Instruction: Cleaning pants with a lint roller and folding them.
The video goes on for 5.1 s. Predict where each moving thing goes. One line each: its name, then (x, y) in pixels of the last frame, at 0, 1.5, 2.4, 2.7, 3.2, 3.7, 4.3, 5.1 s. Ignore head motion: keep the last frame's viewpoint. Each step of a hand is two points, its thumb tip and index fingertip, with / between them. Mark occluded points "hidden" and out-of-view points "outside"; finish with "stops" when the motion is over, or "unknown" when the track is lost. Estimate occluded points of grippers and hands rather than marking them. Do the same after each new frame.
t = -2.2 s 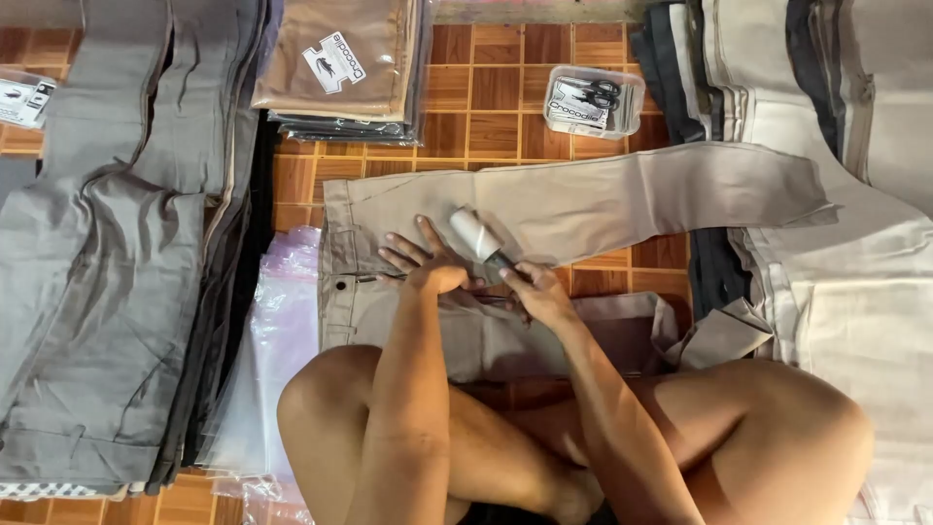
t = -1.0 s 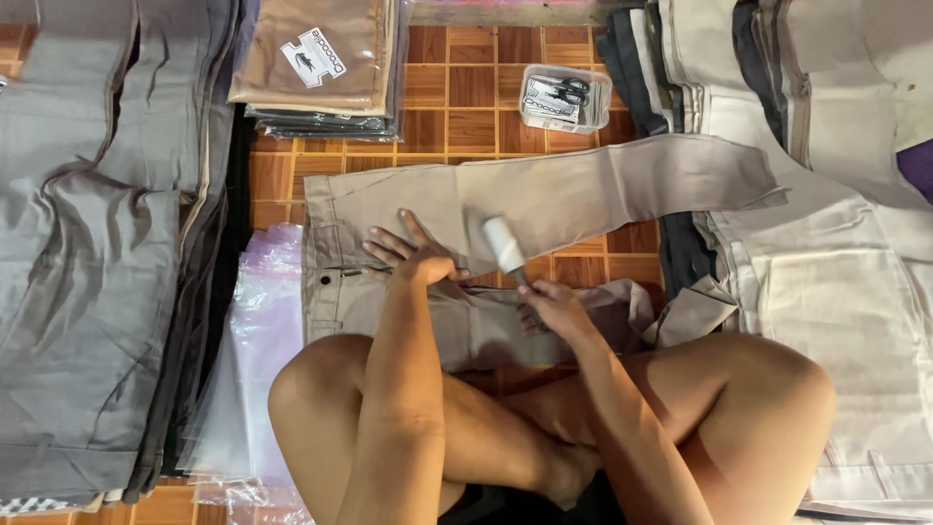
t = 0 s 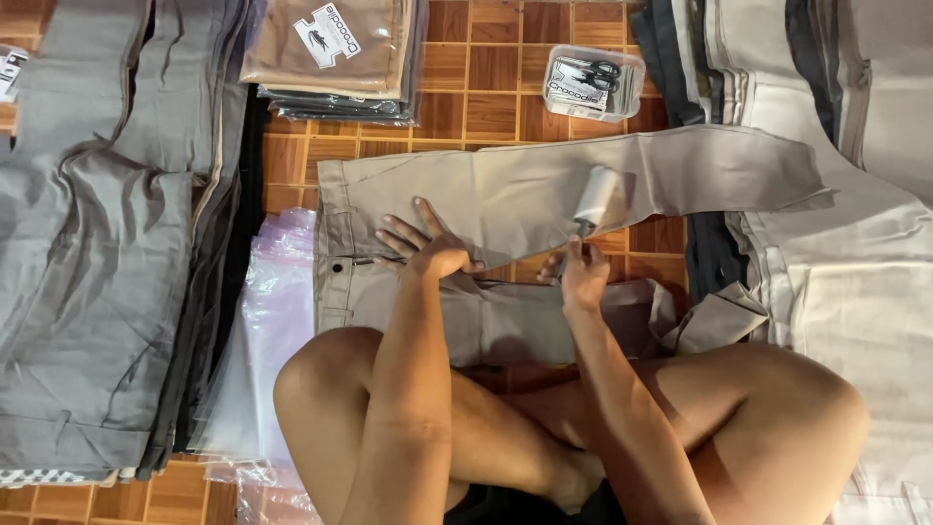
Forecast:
white lint roller with gray handle: (588, 222) (591, 190) (573, 285) (603, 231) (610, 219) (603, 228) (607, 218) (588, 217)
beige pants: (503, 241) (535, 244) (559, 266) stops
left hand: (476, 263)/(412, 201) (598, 281)/(599, 239) (481, 271)/(421, 215) (487, 273)/(425, 221) (492, 272)/(427, 221) stops
right hand: (571, 236)/(560, 250) (603, 218)/(576, 236) (591, 296)/(591, 293) (612, 253)/(617, 245) (617, 243)/(619, 234) (608, 250)/(617, 243) (616, 240)/(621, 232) (591, 246)/(598, 242)

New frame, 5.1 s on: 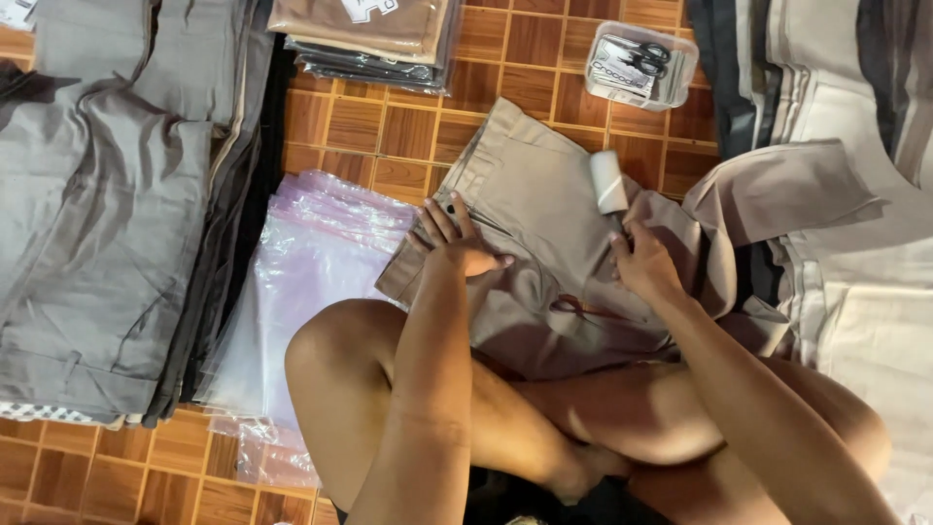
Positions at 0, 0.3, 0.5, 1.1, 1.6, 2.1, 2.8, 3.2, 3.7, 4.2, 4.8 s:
white lint roller with gray handle: (614, 207) (555, 237) (586, 172) (545, 168) (514, 190) (515, 199) (560, 194) (597, 188) (720, 102) (752, 135) (741, 75)
right hand: (614, 238)/(621, 235) (577, 255)/(580, 244) (586, 203)/(595, 182) (546, 192)/(563, 192) (527, 211)/(530, 197) (529, 210)/(527, 197) (580, 219)/(579, 230) (605, 212)/(605, 217) (712, 142)/(721, 137) (807, 72)/(818, 109) (755, 86)/(816, 56)

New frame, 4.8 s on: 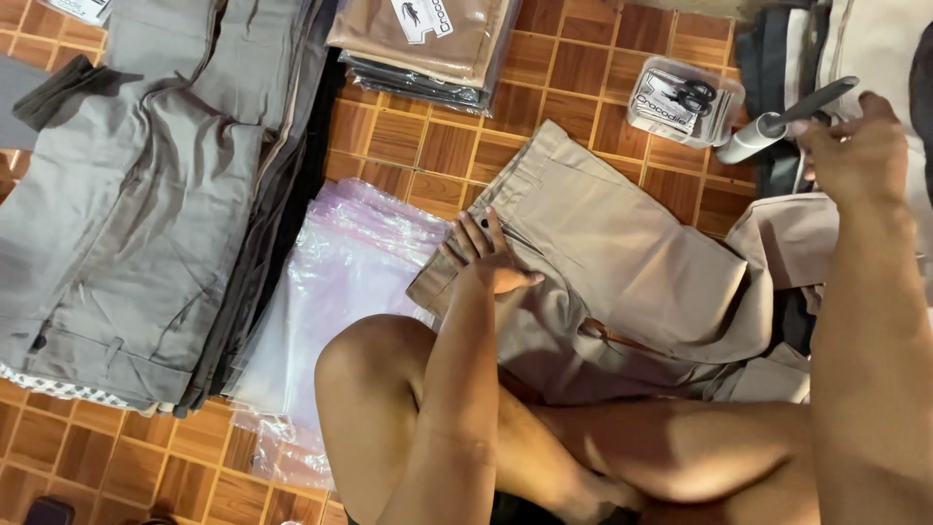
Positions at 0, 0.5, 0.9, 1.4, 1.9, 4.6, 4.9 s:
beige pants: (604, 277) (641, 266) (648, 270) (671, 289) (644, 280) (625, 323) (600, 207)
left hand: (542, 275)/(485, 211) (585, 274)/(579, 215) (583, 254)/(558, 236) (593, 280)/(557, 233) (555, 203)/(562, 169) (426, 229)/(425, 213) (474, 123)/(464, 109)
right hand: (802, 127)/(867, 102) (597, 266)/(608, 241) (622, 271)/(630, 252) (683, 249)/(668, 230) (513, 366)/(542, 315) outside (799, 206)/(789, 193)

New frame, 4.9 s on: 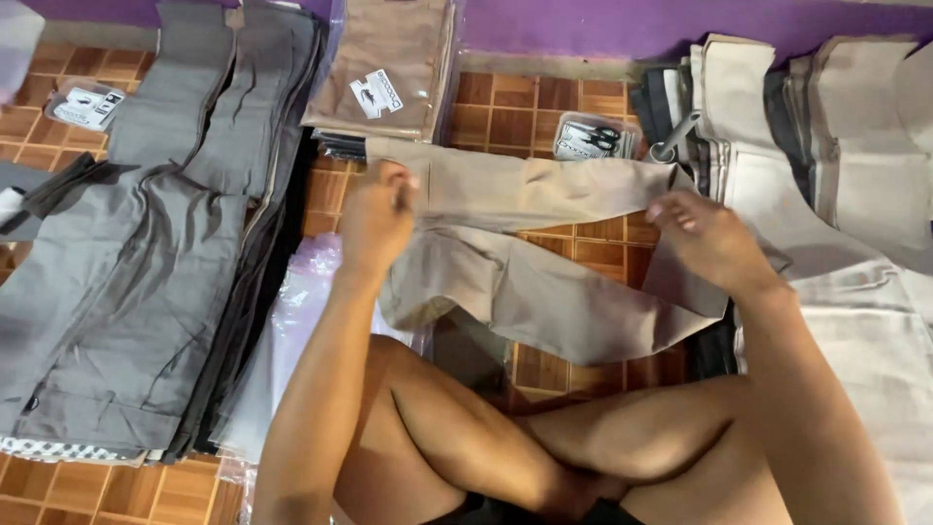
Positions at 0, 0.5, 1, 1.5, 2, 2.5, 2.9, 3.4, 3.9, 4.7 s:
beige pants: (518, 241) (522, 250) (508, 252) (495, 244) (474, 258) (473, 273) (465, 275) (465, 275) (458, 272) (454, 263)
left hand: (412, 189)/(403, 180) (548, 293)/(552, 283) (511, 265)/(495, 272) (516, 291)/(516, 277) (471, 268)/(458, 264) (498, 275)/(512, 252) (421, 215)/(420, 184) (512, 315)/(503, 264) (472, 244)/(462, 229) (531, 304)/(518, 275)
right hand: (660, 221)/(654, 214) (609, 308)/(607, 304) (586, 344)/(603, 339) (619, 263)/(631, 248) (584, 276)/(588, 272) (676, 284)/(668, 274) (645, 256)/(645, 238) (634, 321)/(637, 319) (603, 271)/(617, 252) (587, 291)/(603, 286)

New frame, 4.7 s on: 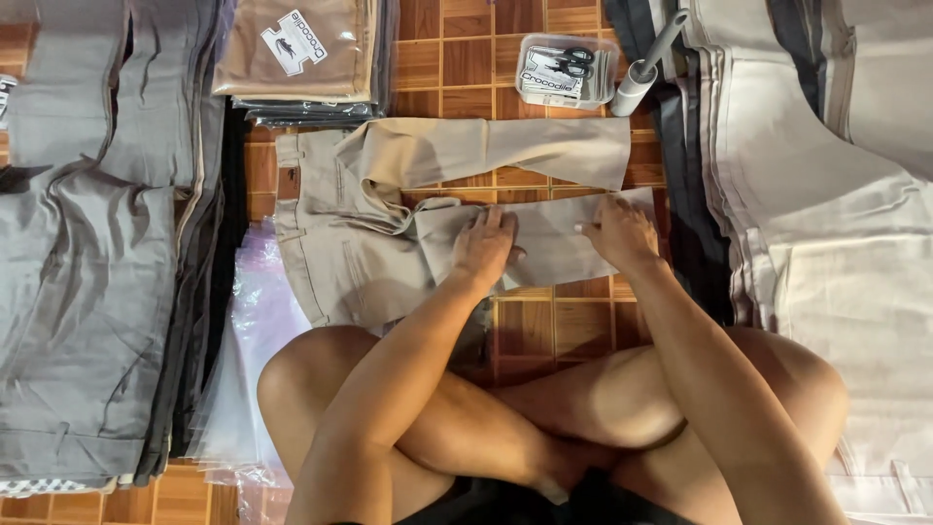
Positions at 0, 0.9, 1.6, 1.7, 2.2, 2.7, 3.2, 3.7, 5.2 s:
white lint roller with gray handle: (643, 70) (643, 70) (681, 99) (657, 130) (568, 250) (528, 283) (573, 253) (605, 260) (515, 275)
left hand: (521, 254)/(504, 223) (497, 290)/(473, 207) (497, 289)/(474, 203) (498, 289)/(475, 203) (500, 289)/(466, 204) (486, 282)/(469, 203) (487, 281)/(466, 199) (487, 284)/(465, 199) (480, 296)/(463, 199)
right hand: (583, 232)/(600, 224) (578, 221)/(595, 191) (695, 127)/(709, 113) (671, 160)/(678, 158) (584, 260)/(582, 261) (536, 285)/(544, 278) (563, 265)/(567, 259) (592, 263)/(587, 265) (533, 281)/(529, 292)

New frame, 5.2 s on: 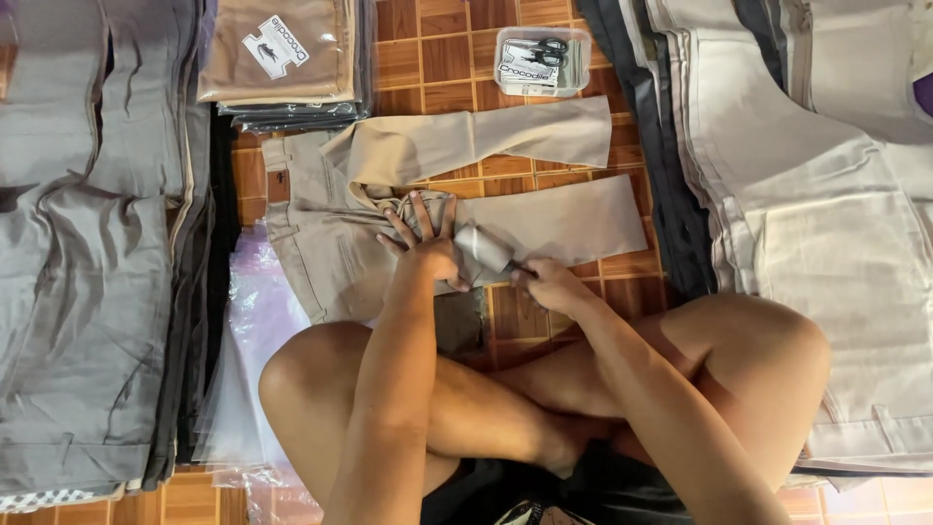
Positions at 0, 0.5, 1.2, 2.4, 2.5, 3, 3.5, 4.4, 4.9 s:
white lint roller with gray handle: (503, 262) (557, 226) (530, 253) (532, 281) (534, 286) (528, 277) (522, 265) (668, 157) hidden
beige pants: (415, 201) (415, 201) (415, 201) (415, 201) (415, 201) (415, 201) (415, 201) (434, 206) (446, 204)
left hand: (471, 288)/(448, 194) (472, 288)/(447, 196) (471, 288)/(448, 198) (472, 287)/(449, 195) (474, 285)/(448, 195) (472, 279)/(445, 195) (472, 282)/(446, 197) (484, 260)/(446, 191) (489, 265)/(448, 192)
right hand: (522, 270)/(519, 282) (556, 242)/(552, 246) (537, 266)/(537, 270) (530, 296)/(538, 298) (538, 311)/(534, 302) (531, 297)/(535, 298) (529, 285)/(526, 288) (667, 179)/(667, 186) unknown

